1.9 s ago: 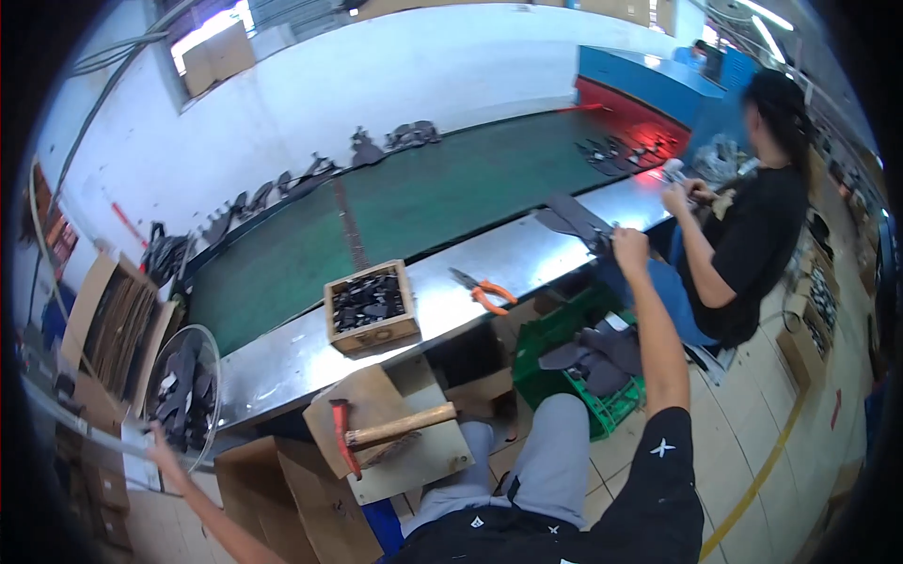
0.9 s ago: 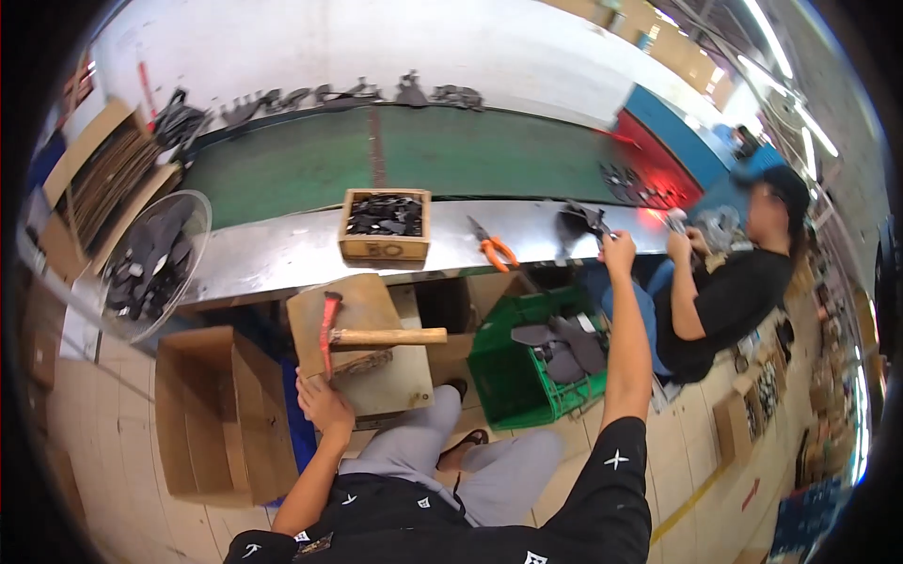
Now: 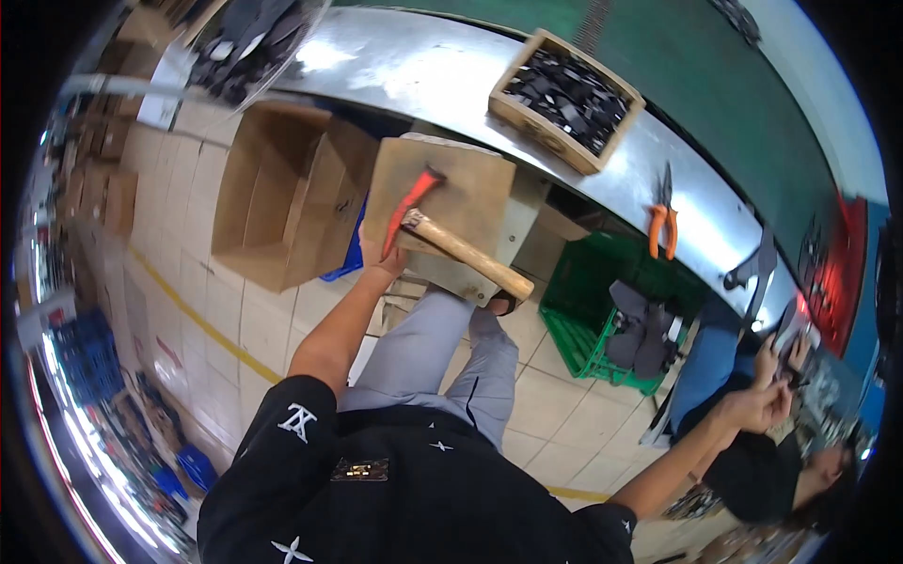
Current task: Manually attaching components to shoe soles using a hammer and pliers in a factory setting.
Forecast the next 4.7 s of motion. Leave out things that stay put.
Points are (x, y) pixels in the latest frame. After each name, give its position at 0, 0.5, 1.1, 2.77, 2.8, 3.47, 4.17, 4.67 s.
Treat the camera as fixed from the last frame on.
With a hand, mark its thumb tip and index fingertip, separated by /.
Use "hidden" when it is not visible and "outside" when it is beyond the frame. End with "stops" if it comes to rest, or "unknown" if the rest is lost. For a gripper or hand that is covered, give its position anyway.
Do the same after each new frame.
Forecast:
red-headed hammer with wooden handle: (440, 237) (440, 237) (440, 237) (440, 237) (433, 231) (623, 310) (612, 279) (599, 411)
work block with tan pad on top: (440, 200) (455, 198) (477, 232) stops
dark high-heeled shoe sole: hidden hidden hidden (324, 468) (327, 470) (401, 204) (403, 238) (413, 279)
left hand: (402, 244)/(402, 235) (412, 235)/(407, 203) (353, 343)/(369, 350) (365, 409)/(356, 397) (366, 402)/(361, 388) (443, 136)/(452, 126) (451, 149)/(472, 154) (485, 188)/(477, 129)
right hand: (781, 388)/(783, 391) (591, 340)/(605, 319) (574, 347)/(564, 353) (399, 339)/(421, 317) (420, 305)/(444, 290) (571, 289)/(559, 285) (568, 283)/(548, 289) (578, 380)/(579, 365)

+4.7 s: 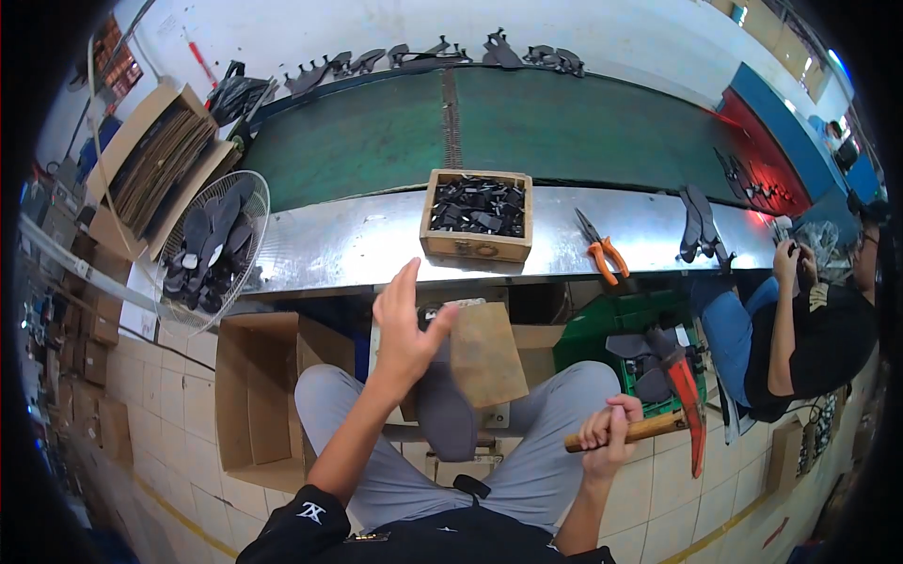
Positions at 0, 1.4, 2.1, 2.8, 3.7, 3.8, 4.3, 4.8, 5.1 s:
red-headed hammer with wooden handle: (660, 423) (583, 395) (562, 346) (456, 321) (500, 352) (553, 360) (502, 355) (466, 362) (475, 369)
dark high-heeled shoe sole: (443, 395) (443, 395) (441, 389) (462, 403) (458, 401) (460, 402) (466, 396) (448, 524) (428, 555)
small black heel tip with pin: hidden (479, 392) (482, 345) hidden (449, 331) (451, 330) (460, 391) (472, 475) (476, 518)
left hand: (450, 306)/(422, 263) (454, 392)/(478, 396) (445, 343)/(438, 324) (451, 339)/(443, 320) (452, 348)/(447, 322) (456, 351)/(443, 304) (457, 356)/(449, 307) (465, 503)/(458, 487) (462, 541)/(492, 537)
right hand: (621, 412)/(613, 401) (480, 405)/(495, 382) (489, 359)/(491, 346) (461, 338)/(454, 321) (490, 396)/(490, 354) (516, 428)/(518, 395) (490, 392)/(488, 348) (479, 380)/(464, 347) (484, 544)/(457, 503)

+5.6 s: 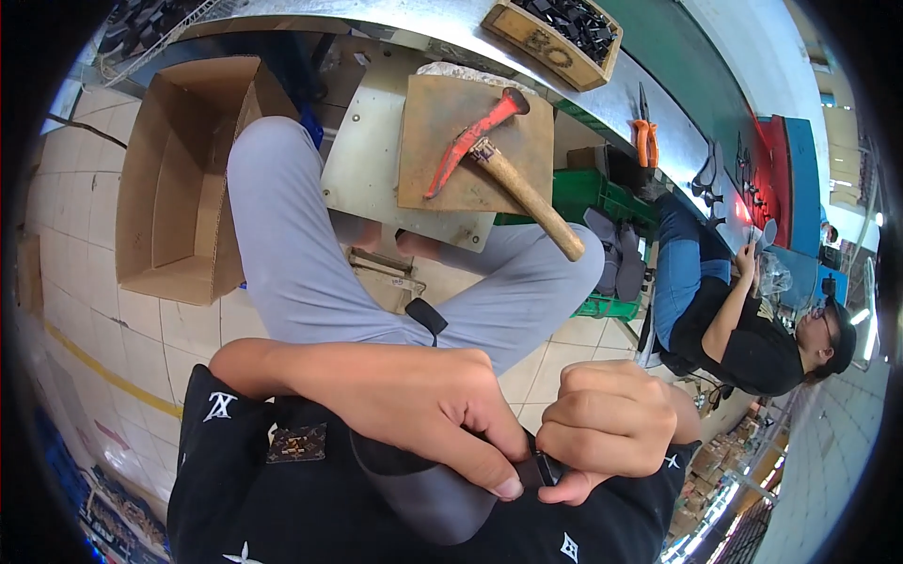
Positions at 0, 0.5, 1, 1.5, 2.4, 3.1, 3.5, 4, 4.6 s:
red-headed hammer with wooden handle: (502, 169) (502, 169) (502, 169) (502, 169) (503, 186) (561, 154) (680, 172) (481, 174) (481, 174)
dark high-heeled shoe sole: (440, 493) (455, 497) (468, 435) (387, 306) (383, 195) (494, 175) (495, 220) (476, 429) (505, 282)
small black heel tip with pin: (545, 468) (560, 466) (517, 342) (480, 236) (381, 1) (474, 96) (510, 142) (522, 337) (572, 222)
left hand: (493, 497)/(490, 484) (520, 491)/(501, 483) (491, 393)/(482, 392) (469, 235)/(455, 249) (407, 16)/(431, 9) (478, 132)/(477, 78) (499, 172)/(499, 156) (511, 388)/(473, 375) (564, 234)/(566, 204)
right hand: (528, 472)/(544, 434) (546, 478)/(544, 437) (553, 379)/(525, 297) (569, 282)/(549, 261) (520, 244)/(541, 186) (542, 202)/(542, 186) (642, 220)/(654, 190) (507, 224)/(520, 181) (527, 357)/(524, 277)

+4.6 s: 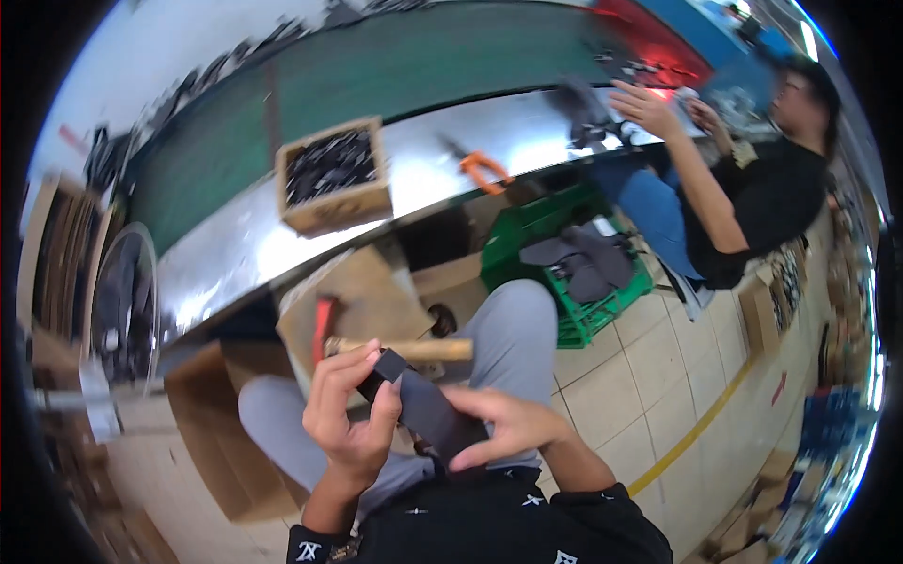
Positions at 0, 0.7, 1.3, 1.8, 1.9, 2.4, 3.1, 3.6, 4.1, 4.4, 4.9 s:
red-headed hammer with wooden handle: (367, 348) (367, 348) (386, 339) (402, 331) (445, 295) (398, 259) (417, 320) (411, 266) (383, 212) (394, 228) (513, 305)
work block with tan pad on top: (356, 317) (356, 317) (356, 317) (356, 317) (356, 317) (353, 335) (364, 356) (369, 343) (360, 311) (363, 318) (351, 337)
dark high-heeled shoe sole: (427, 409) (597, 109) (591, 104) stops
dark high-heeled shoe sole: hidden hidden (251, 366) (308, 395) (300, 369) (331, 385) (321, 379) (329, 349) (325, 314) (329, 321) (368, 388)
left hand: (390, 379)/(372, 360) (400, 332)/(393, 293) (314, 351)/(260, 284) (304, 357)/(304, 343) (293, 328)/(295, 321) (288, 339)/(298, 321) (301, 314)/(317, 309) (304, 277)/(316, 295) (284, 262)/(296, 268) (288, 269)/(302, 278) (340, 317)/(287, 283)
right hand: (452, 465)/(419, 408) (605, 143)/(618, 138) (316, 370)/(253, 399) (453, 353)/(441, 321) (464, 326)/(468, 316) (405, 305)/(414, 305) (411, 363)/(421, 365) (405, 310)/(411, 314) (378, 250)/(388, 263) (390, 268)/(395, 279) (487, 310)/(484, 324)

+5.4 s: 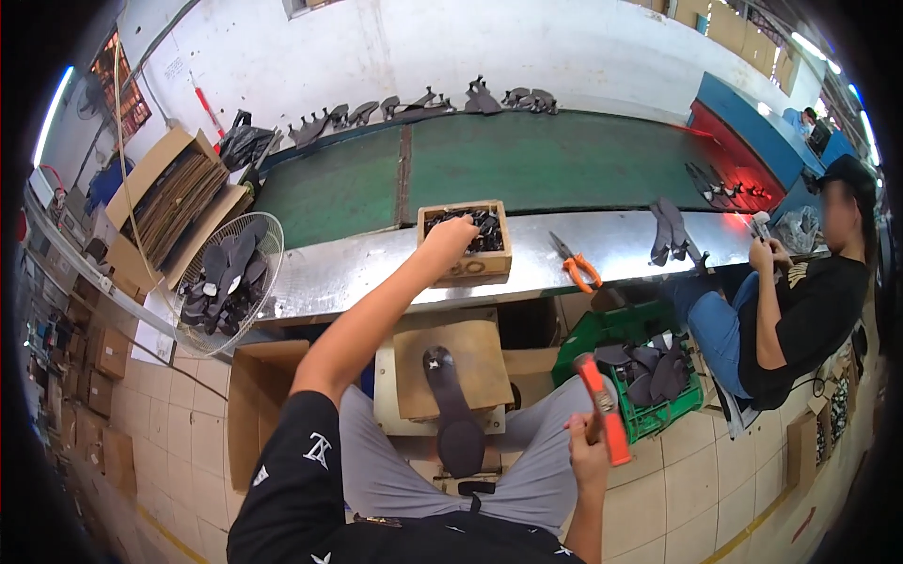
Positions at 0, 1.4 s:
red-headed hammer with wooden handle: (598, 419) (548, 352)
right hand: (573, 417)/(567, 428) (520, 354)/(509, 348)

